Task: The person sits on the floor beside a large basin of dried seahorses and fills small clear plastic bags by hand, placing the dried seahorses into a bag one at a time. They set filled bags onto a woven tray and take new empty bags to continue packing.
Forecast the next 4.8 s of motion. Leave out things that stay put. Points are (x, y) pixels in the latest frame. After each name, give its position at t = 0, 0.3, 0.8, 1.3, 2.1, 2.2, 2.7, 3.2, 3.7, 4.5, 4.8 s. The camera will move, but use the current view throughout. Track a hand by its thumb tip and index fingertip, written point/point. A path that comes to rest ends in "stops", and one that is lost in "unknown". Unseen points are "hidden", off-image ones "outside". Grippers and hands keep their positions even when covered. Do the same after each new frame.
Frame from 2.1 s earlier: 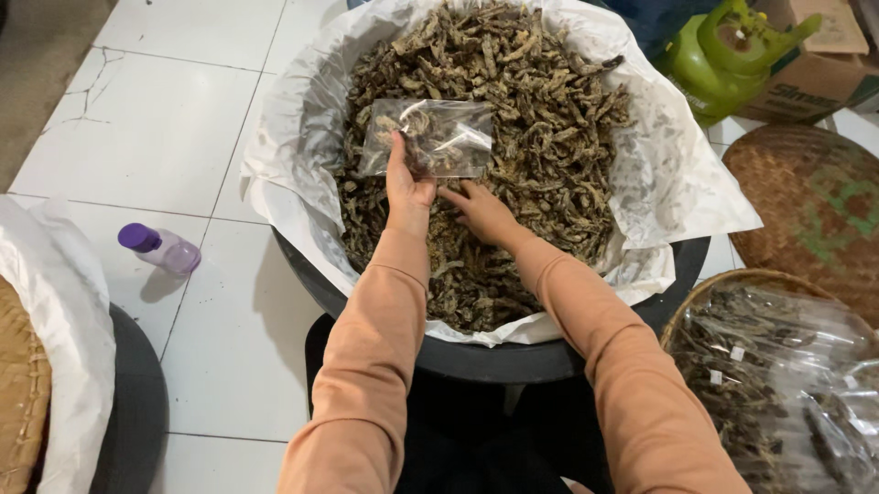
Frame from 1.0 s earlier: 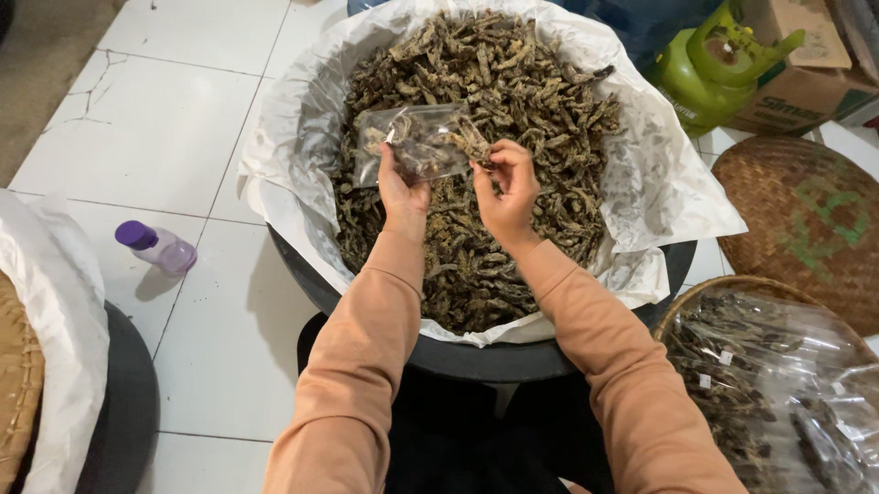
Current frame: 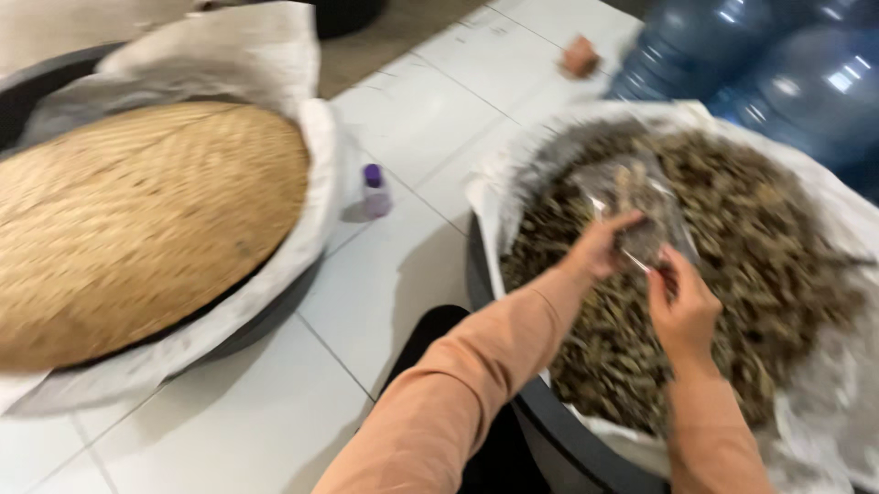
clear plastic bag of dried seahorses: (635, 209) (653, 206) (642, 219) (652, 231) (643, 243) (640, 243) (658, 258) (666, 269) (654, 233) (623, 232) (629, 229)
left hand: (642, 206)/(649, 209) (668, 217)/(673, 222) (613, 186)/(648, 195) (639, 210)/(664, 212) (587, 209)/(616, 200) (582, 211)/(612, 202) (620, 223)/(638, 222) (622, 228)/(649, 229) (606, 217)/(633, 215) (580, 211)/(610, 203) (584, 212)/(611, 207)
right hand: (659, 270)/(668, 249) (684, 271)/(673, 254) (650, 286)/(715, 245) (693, 278)/(708, 260) (674, 304)/(699, 277) (683, 307)/(700, 282) (701, 300)/(707, 289) (702, 306)/(702, 306) (705, 290)/(712, 280) (640, 324)/(630, 294) (636, 324)/(639, 313)

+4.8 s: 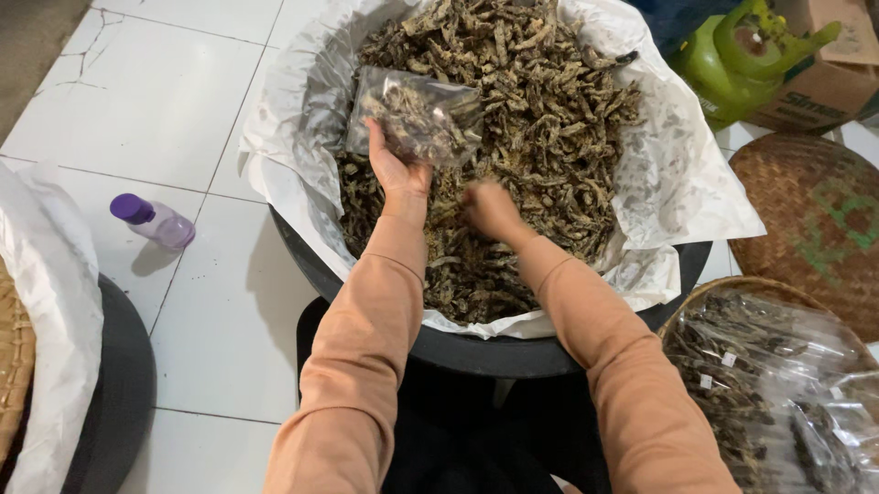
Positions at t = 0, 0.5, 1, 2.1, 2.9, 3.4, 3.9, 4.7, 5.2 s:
clear plastic bag of dried seahorses: (416, 117) (450, 122) (424, 111) (416, 117) (450, 115) (434, 114) (472, 118) (858, 424) (697, 482)
woven tray of filled bags: (777, 392) (777, 392) (777, 392) (777, 392) (777, 392) (777, 392) (777, 392) (821, 479) (827, 474)
left hand: (365, 120)/(389, 101) (420, 123)/(440, 113) (380, 119)/(401, 99) (376, 125)/(399, 110) (454, 120)/(476, 116) (396, 101)/(420, 89) (480, 138)/(486, 129) (702, 392)/(698, 384) (684, 481)/(729, 415)
right hand: (469, 202)/(467, 191) (497, 145)/(496, 138) (493, 189)/(486, 181) (464, 226)/(452, 221) (500, 157)/(493, 120) (481, 195)/(481, 132) (507, 188)/(511, 128) outside (753, 476)/(720, 441)

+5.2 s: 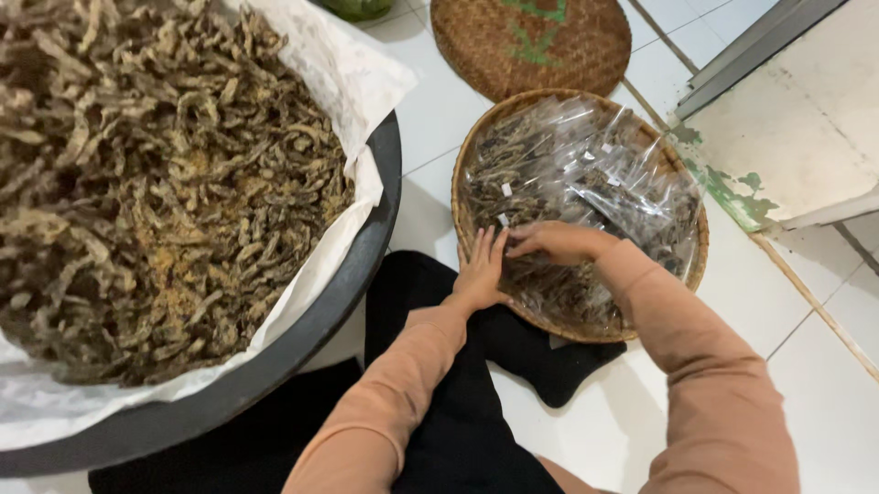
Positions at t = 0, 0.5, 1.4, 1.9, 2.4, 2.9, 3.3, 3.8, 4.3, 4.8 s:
clear plastic bag of dried seahorses: (556, 281) (548, 261) (548, 261) (548, 261) (548, 261) (548, 261) (548, 261) hidden hidden hidden
woven tray of filled bags: (580, 215) (581, 200) (578, 135) (579, 139) (582, 156) (592, 175) (592, 201) (609, 217) (594, 214) (607, 204)
brown woven tray with green lettering: (530, 34) (530, 34) (530, 34) outside outside (510, 38) stops
left hand: (512, 301)/(501, 227) (472, 149)/(457, 138) (496, 11)/(497, 33) outside outside (494, 91)/(470, 69) (473, 182)/(461, 176) (500, 225)/(480, 215) (495, 253)/(480, 246) (594, 190)/(589, 155)
right hand: (545, 258)/(508, 252) (535, 181)/(535, 171) (447, 169)/(454, 163) (453, 171)/(461, 165) (460, 184)/(462, 161) (461, 182)/(460, 175) (491, 265)/(483, 240) (581, 336)/(567, 322) (595, 345)/(582, 323) (567, 314)/(575, 308)

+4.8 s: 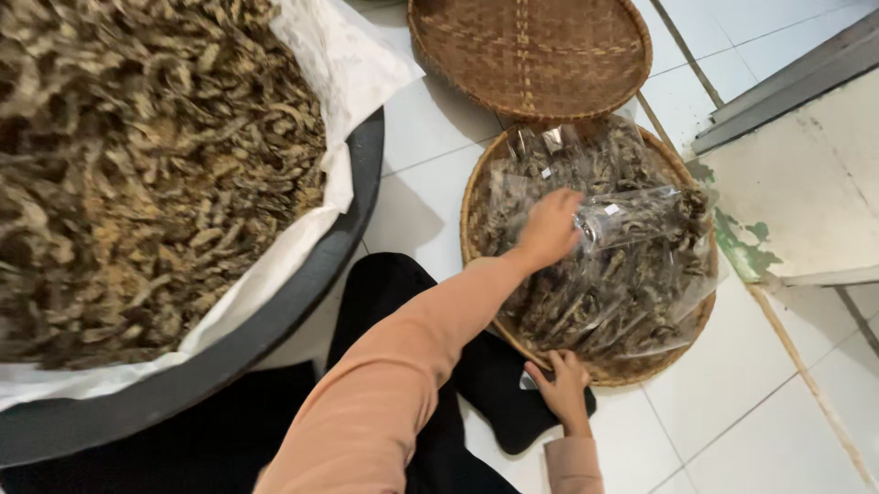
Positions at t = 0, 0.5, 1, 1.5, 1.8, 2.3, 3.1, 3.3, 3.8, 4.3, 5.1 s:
woven tray of filled bags: (591, 250) (589, 252) (496, 289) (461, 286) (520, 287) (555, 289) (556, 270) stops
filled clear bag with white label: (639, 220) (639, 220) (639, 220) (639, 220) (639, 220) (639, 220) (596, 243) (594, 247) (574, 206) (514, 189) (547, 196)
left hand: (578, 233)/(578, 195) (538, 344)/(548, 315) (165, 416)/(137, 402) (135, 376)/(140, 362) (267, 380)/(254, 359) (467, 262)/(470, 251) (622, 228)/(650, 210) (636, 228)/(651, 231) (602, 186)/(609, 190) (516, 144)/(513, 141) (570, 163)/(568, 163)
right hand: (530, 362)/(540, 355) (544, 350)/(543, 349) (514, 347)/(517, 375) (464, 349)/(484, 371) (469, 347)/(491, 360) (492, 369)/(496, 387) stops

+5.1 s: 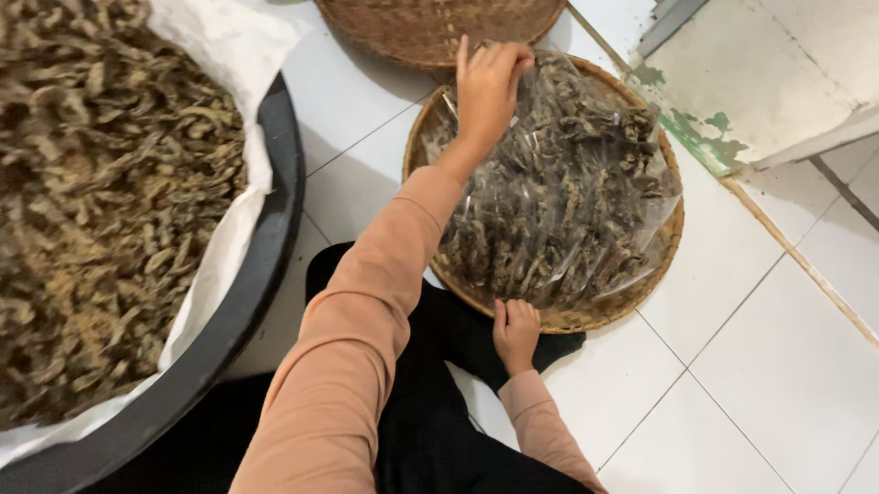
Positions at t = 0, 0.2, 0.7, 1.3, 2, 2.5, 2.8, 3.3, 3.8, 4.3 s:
brown woven tray with green lettering: (439, 16) (439, 16) (439, 16) (439, 16) outside outside outside outside outside outside
filled clear bag with white label: (515, 113) (520, 129) (499, 139) (485, 145) (490, 130) stops
left hand: (526, 61)/(525, 62) (538, 90)/(539, 88) (491, 82)/(491, 71) (471, 101)/(437, 67) (412, 9)/(381, 24) (484, 0)/(447, 21) outside/(455, 2) (493, 9)/(466, 23) (491, 12)/(453, 29) (491, 10)/(458, 27)
right hand: (497, 302)/(506, 318) (498, 301)/(507, 316) (496, 300)/(504, 313) (494, 298)/(503, 312) (491, 289)/(499, 297) (492, 297)/(502, 306) (493, 298)/(502, 310) (490, 289)/(501, 299) (493, 289)/(502, 307) (491, 284)/(502, 295)

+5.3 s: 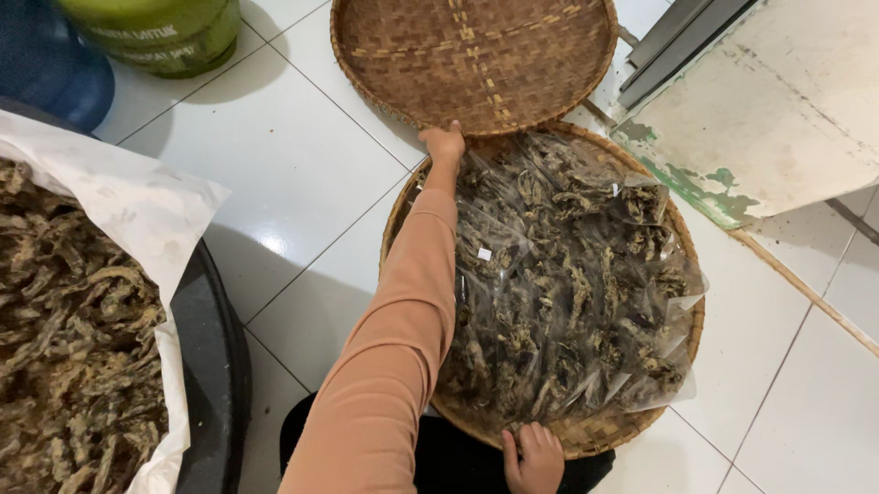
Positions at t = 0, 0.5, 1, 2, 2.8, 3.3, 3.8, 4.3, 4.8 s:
woven tray of filled bags: (543, 288) (542, 289) (542, 283) (560, 313) (519, 249) (527, 162) (533, 161) (589, 93) outside
brown woven tray with green lettering: (474, 41) (472, 43) (478, 23) (421, 56) (386, 44) (327, 12) (277, 18) (293, 25) (441, 210)
stack of empty clear plastic bags: hidden hidden hidden (357, 96) (205, 34) outside (118, 23) (116, 10) (349, 201)
left hand: (459, 109)/(419, 128) (458, 111)/(411, 130) (477, 80)/(431, 97) (392, 144)/(398, 139) (293, 238)/(296, 209) (247, 209)/(244, 190) (238, 224)/(238, 212) (257, 239)/(242, 209) (376, 349)/(356, 326)
right hand: (505, 430)/(522, 444) (506, 428)/(521, 444) (503, 432)/(519, 439) (481, 451)/(508, 449) (401, 316)/(422, 315) (340, 189)/(329, 151) (455, 239)/(442, 226) (477, 122)/(498, 97) (618, 224)/(634, 212)

